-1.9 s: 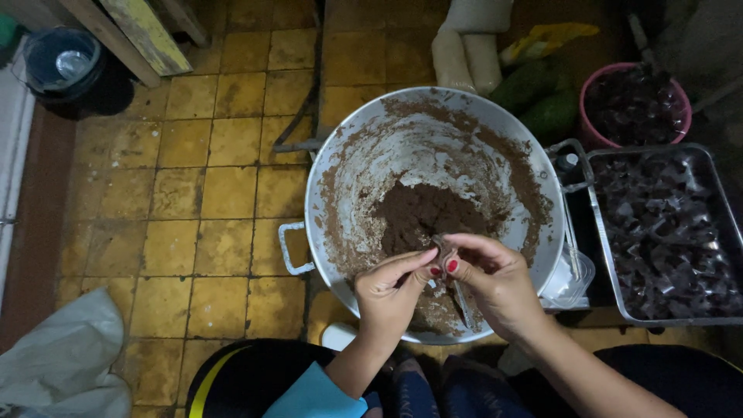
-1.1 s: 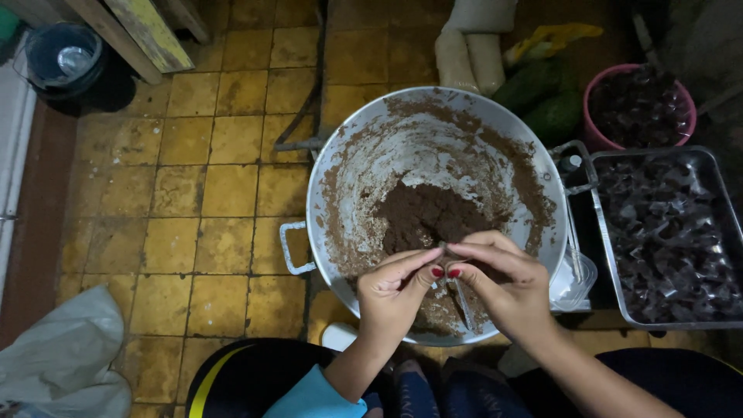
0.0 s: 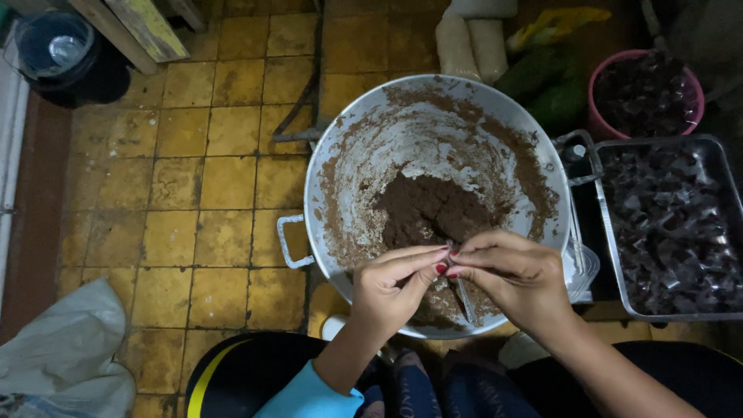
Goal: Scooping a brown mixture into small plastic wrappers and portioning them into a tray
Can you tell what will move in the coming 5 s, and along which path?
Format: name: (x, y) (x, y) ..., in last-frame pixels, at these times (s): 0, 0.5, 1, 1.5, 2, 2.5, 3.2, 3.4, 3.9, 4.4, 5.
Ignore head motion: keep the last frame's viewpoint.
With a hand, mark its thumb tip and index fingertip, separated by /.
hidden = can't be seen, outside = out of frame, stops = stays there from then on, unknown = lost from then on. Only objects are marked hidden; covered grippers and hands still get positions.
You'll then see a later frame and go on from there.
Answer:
small plastic wrapper with brown mixture: (449, 254) (451, 256) (454, 256) (500, 232) hidden hidden hidden hidden hidden hidden hidden
small clear plastic wrapper: hidden hidden hidden hidden hidden hidden hidden (544, 264) (531, 281) (425, 262) (377, 256)
metal spoon: (461, 294) (461, 294) (461, 294) (461, 294) (461, 294) (461, 294) (461, 294) (461, 294) (461, 294) (461, 294) (449, 253)
left hand: (438, 263)/(444, 251) (436, 262)/(444, 249) (438, 261)/(429, 210) (460, 246)/(467, 231) (461, 262)/(463, 259) (466, 270)/(474, 263) (483, 267)/(495, 261) (489, 270)/(498, 260) (515, 296)/(502, 263) (410, 262)/(420, 247) (372, 246)/(382, 246)
right hand: (458, 274)/(456, 258) (455, 268)/(453, 256) (464, 271)/(452, 224) (511, 244)/(507, 224) (608, 225)/(606, 209) (564, 250)/(561, 253) (546, 262)/(550, 264) (558, 260)/(553, 257) (563, 266)/(548, 269) (452, 262)/(453, 250) (458, 260)/(455, 257)

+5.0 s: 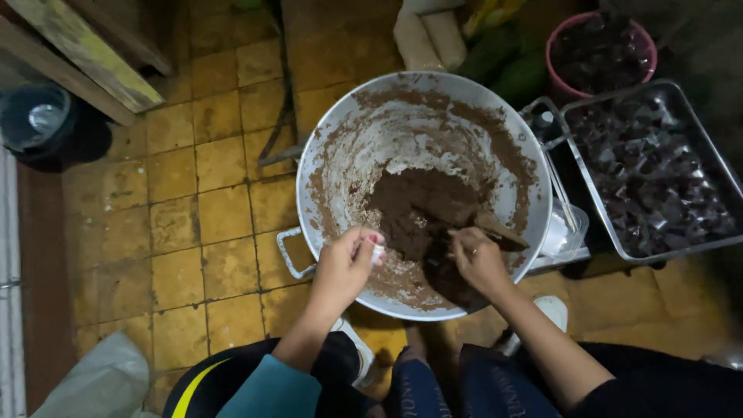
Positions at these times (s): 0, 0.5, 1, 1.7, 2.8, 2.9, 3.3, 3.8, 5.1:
small clear plastic wrapper: (378, 250) (368, 246) (375, 233) (362, 208) (375, 222) (379, 223) (377, 214) (384, 217) (383, 217)
metal spoon: (446, 236) (433, 223) (431, 220) (429, 215) (423, 219) (421, 212) (423, 212) (433, 217) (405, 216)
left hand: (372, 241)/(381, 239) (351, 258)/(366, 237) (367, 243)/(366, 248) (360, 218)/(365, 219) (364, 222)/(370, 210) (366, 228)/(365, 213) (359, 228)/(370, 217) (371, 225)/(374, 210) (366, 223)/(375, 206)
right hand: (457, 241)/(453, 239) (445, 219)/(439, 210) (447, 219)/(439, 216) (447, 215)/(441, 207) (445, 229)/(429, 222) (443, 219)/(434, 210) (447, 218)/(438, 218) (458, 207)/(450, 209) (441, 262)/(432, 247)

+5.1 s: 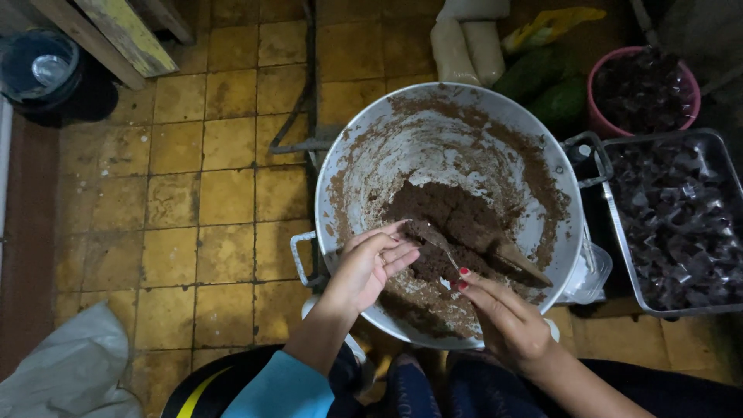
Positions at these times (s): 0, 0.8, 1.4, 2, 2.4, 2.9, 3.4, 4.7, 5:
small clear plastic wrapper: (409, 236) (420, 234) (427, 238) (431, 238) (436, 251) (435, 246) (429, 237) (436, 244) (452, 256)
metal spoon: (443, 247) (471, 236) (474, 239) (472, 241) (474, 253) (478, 250) (495, 259) (482, 251) (477, 271)
left hand: (392, 240)/(401, 222) (397, 237)/(414, 220) (408, 246)/(415, 220) (408, 247)/(421, 219) (419, 259)/(428, 222) (419, 255)/(428, 222) (410, 247)/(419, 220) (417, 249)/(426, 225) (434, 263)/(447, 236)
right hand: (473, 300)/(467, 284) (507, 284)/(497, 274) (517, 289)/(506, 275) (520, 296)/(510, 279) (525, 299)/(509, 286) (526, 290)/(505, 279) (572, 308)/(536, 291) (507, 262)/(488, 250) (473, 277)/(469, 256)

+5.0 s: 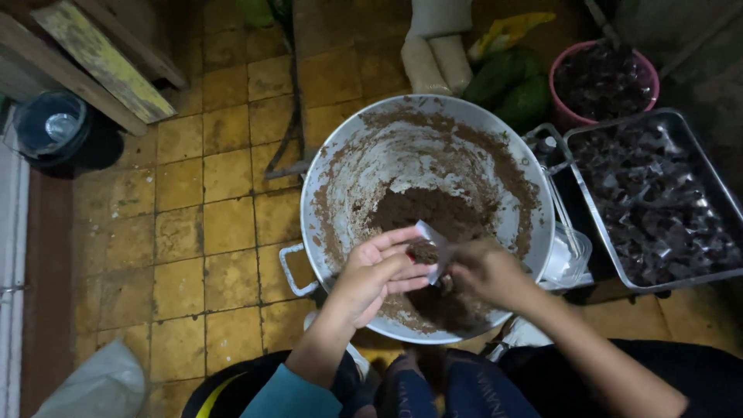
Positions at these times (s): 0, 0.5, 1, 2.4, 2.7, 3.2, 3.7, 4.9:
small clear plastic wrapper: (430, 252) (439, 252) (417, 244) (421, 244) (421, 248) (419, 254) (421, 265) (426, 263)
metal spoon: (455, 264) (448, 296) stops
left hand: (408, 257)/(419, 232) (419, 255)/(430, 237) (393, 252)/(404, 235) (418, 254)/(421, 236) (419, 256)/(421, 235) (409, 252)/(416, 244) (413, 263)/(422, 253) (416, 263)/(418, 257)
right hand: (454, 271)/(451, 253) (464, 252)/(453, 253) (457, 261)/(449, 240) (436, 249)/(431, 234) (438, 246)/(433, 240) (442, 251)/(439, 246) (437, 259)/(435, 256) (436, 260)/(432, 257)

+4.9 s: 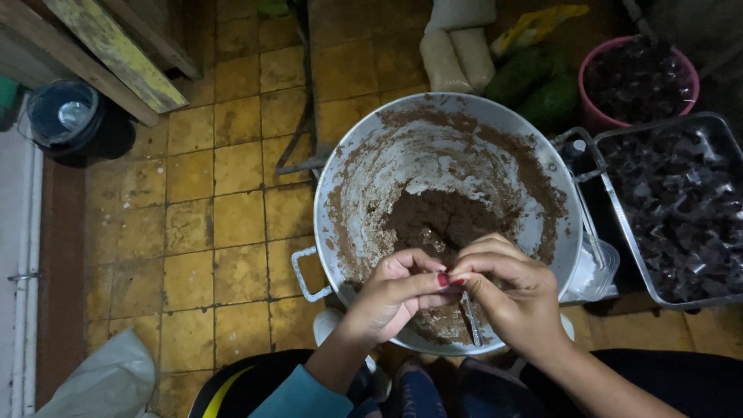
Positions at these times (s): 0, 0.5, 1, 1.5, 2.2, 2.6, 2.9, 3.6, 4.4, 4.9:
small clear plastic wrapper: (448, 280) (455, 257) (459, 255) (451, 252) (453, 253) (453, 254) (445, 252) (448, 251) (445, 256) (448, 259)
left hand: (436, 278)/(438, 271) (434, 266)/(431, 253) (444, 272)/(442, 259) (440, 275)/(442, 250) (433, 261)/(437, 245) (432, 260)/(437, 243) (425, 255)/(429, 241) (436, 261)/(437, 251) (430, 263)/(434, 249) (437, 270)/(441, 249)
right hand: (460, 278)/(456, 274) (468, 261)/(470, 223) (466, 265)/(464, 237) (464, 265)/(461, 238) (476, 266)/(478, 239) (460, 278)/(455, 252) (504, 242)/(498, 242) (475, 264)/(471, 245) (494, 288)/(463, 247) (463, 285)/(458, 255)

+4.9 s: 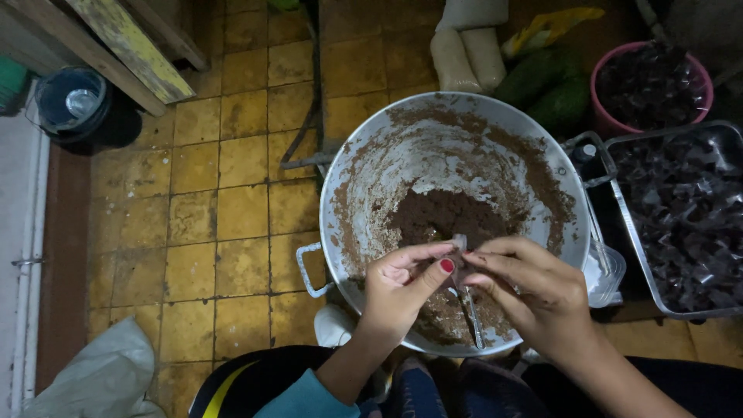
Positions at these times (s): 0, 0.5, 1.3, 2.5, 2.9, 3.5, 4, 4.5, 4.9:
small clear plastic wrapper: (456, 258) (458, 256) (456, 258) (461, 260) (462, 260) (466, 263) (466, 261) (469, 263) (475, 265)
left hand: (444, 268)/(449, 248) (446, 272)/(450, 245) (445, 276)/(448, 252) (449, 278)/(456, 261) (448, 280)/(455, 265) (451, 279)/(459, 255) (452, 279)/(459, 258) (454, 282)/(461, 253) (462, 286)/(470, 261)
right hand: (470, 285)/(467, 254) (469, 274)/(466, 253) (473, 271)/(475, 249) (475, 274)/(477, 247) (475, 273)/(477, 249) (479, 279)/(478, 240) (477, 275)/(475, 246) (481, 282)/(483, 239) (483, 283)/(482, 242)

